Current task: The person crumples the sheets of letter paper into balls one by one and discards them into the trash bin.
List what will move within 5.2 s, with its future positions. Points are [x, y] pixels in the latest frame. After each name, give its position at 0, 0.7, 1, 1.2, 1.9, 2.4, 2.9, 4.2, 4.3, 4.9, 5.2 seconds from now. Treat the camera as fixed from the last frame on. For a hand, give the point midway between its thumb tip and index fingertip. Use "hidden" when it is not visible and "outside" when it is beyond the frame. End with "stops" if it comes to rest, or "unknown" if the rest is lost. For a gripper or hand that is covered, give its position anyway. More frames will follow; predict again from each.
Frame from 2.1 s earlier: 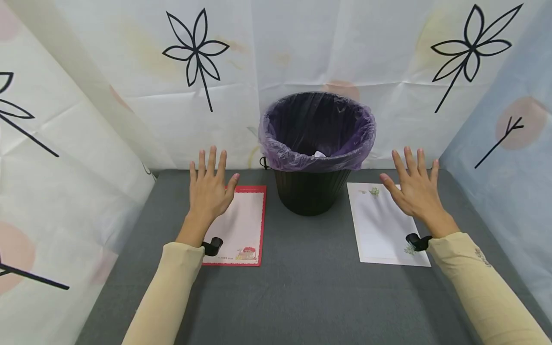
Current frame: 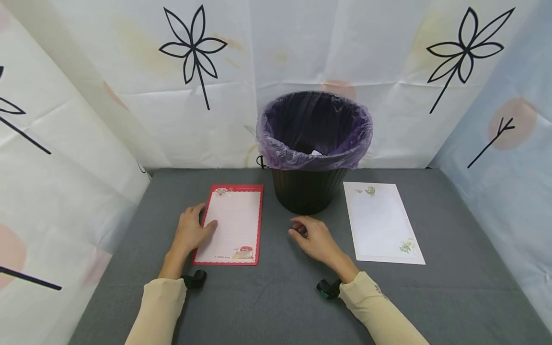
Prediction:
red-bordered letter paper: [230, 223] [230, 223] [230, 223] [230, 223] [231, 223] [231, 224] [233, 225] [275, 229] [279, 230] [298, 222] [308, 217]
left hand: [206, 214] [206, 219] [206, 221] [206, 221] [208, 221] [208, 222] [207, 215] [253, 210] [257, 209] [240, 201] [250, 212]
right hand: [289, 228] [256, 220] [251, 216] [252, 216] [256, 209] [255, 211] [256, 213] [309, 212] [312, 210] [348, 201] [358, 201]

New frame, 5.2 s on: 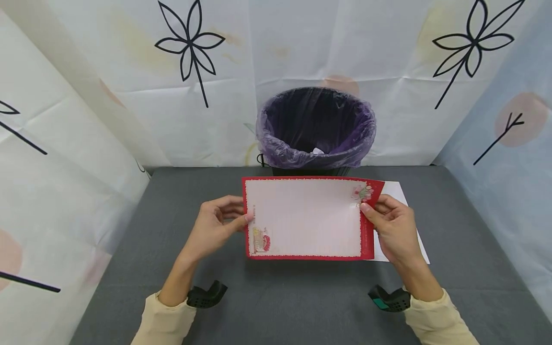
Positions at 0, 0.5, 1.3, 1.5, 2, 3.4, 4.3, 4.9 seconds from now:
red-bordered letter paper: [310, 218] [313, 210] [323, 193] [325, 193] [325, 192] [315, 192] stops
left hand: [250, 213] [248, 208] [252, 198] [257, 198] [263, 198] [268, 192] [297, 198] [304, 201]
right hand: [362, 201] [379, 196] [393, 197] [399, 189] [374, 186] [344, 178] [332, 180] [331, 176]

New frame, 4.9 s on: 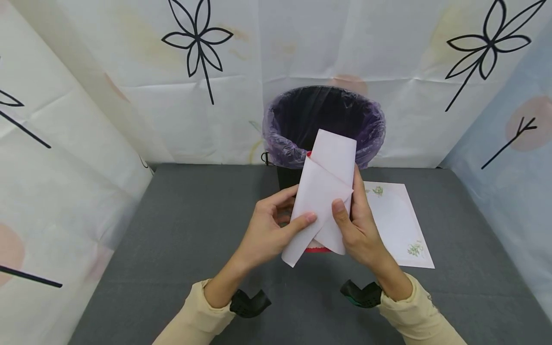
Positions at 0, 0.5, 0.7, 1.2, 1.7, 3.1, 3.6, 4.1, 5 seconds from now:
red-bordered letter paper: [323, 196] [319, 200] [319, 199] [321, 202] [325, 204] [324, 213] [318, 204] stops
left hand: [313, 203] [313, 208] [313, 208] [314, 215] [311, 206] [308, 214] [300, 210] [298, 205] [305, 204]
right hand: [341, 178] [341, 178] [339, 178] [335, 187] [339, 188] [339, 189] [340, 191] [347, 210] [323, 203]

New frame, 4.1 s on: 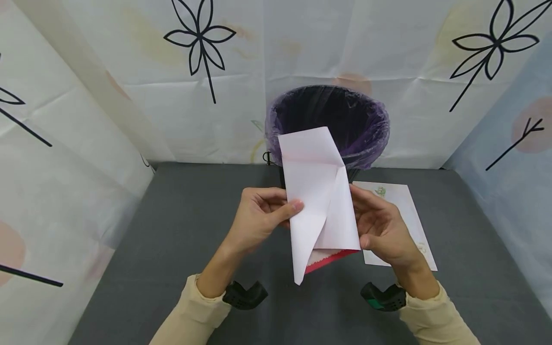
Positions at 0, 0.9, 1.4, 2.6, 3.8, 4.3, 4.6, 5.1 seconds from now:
red-bordered letter paper: [318, 199] [321, 202] [328, 198] [330, 182] [331, 176] [341, 178] [342, 181] [336, 190]
left hand: [301, 206] [308, 205] [316, 213] [319, 212] [320, 203] stops
right hand: [352, 212] [327, 205] [331, 203] [330, 203] [324, 212] [329, 209] [327, 204] [324, 198]

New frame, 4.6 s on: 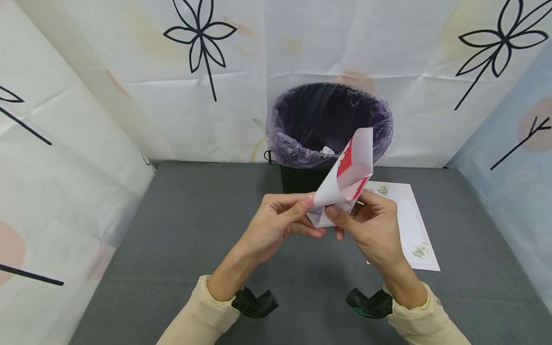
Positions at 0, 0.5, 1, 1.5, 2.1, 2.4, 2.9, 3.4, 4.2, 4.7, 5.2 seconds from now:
red-bordered letter paper: [343, 181] [338, 190] [329, 195] [324, 205] [324, 197] [314, 203] [308, 209] [313, 209] [324, 221] [317, 216] [321, 218]
right hand: [328, 204] [325, 198] [334, 193] [330, 201] [332, 201] [330, 206] [329, 208] [333, 211] [337, 210] [332, 209] [332, 206]

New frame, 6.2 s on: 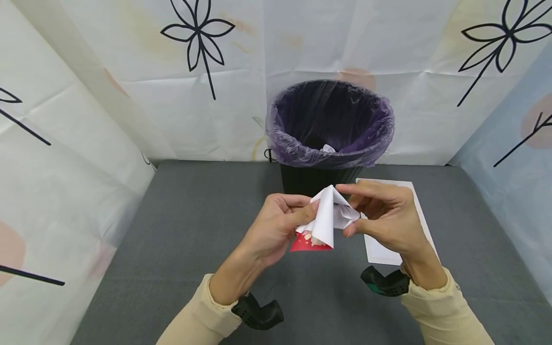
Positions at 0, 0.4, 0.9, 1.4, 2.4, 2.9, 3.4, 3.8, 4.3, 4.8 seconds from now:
red-bordered letter paper: [325, 218] [325, 220] [334, 213] [333, 206] [323, 200] [320, 197] [319, 196] [321, 199] [320, 206] [321, 214]
left hand: [323, 210] [323, 216] [327, 210] [330, 206] [321, 199] [316, 197] [317, 196] [314, 211] [321, 202] [322, 222]
right hand: [342, 213] [337, 217] [341, 212] [342, 198] [334, 201] [328, 201] [324, 195] [325, 200] [328, 209] [329, 214]

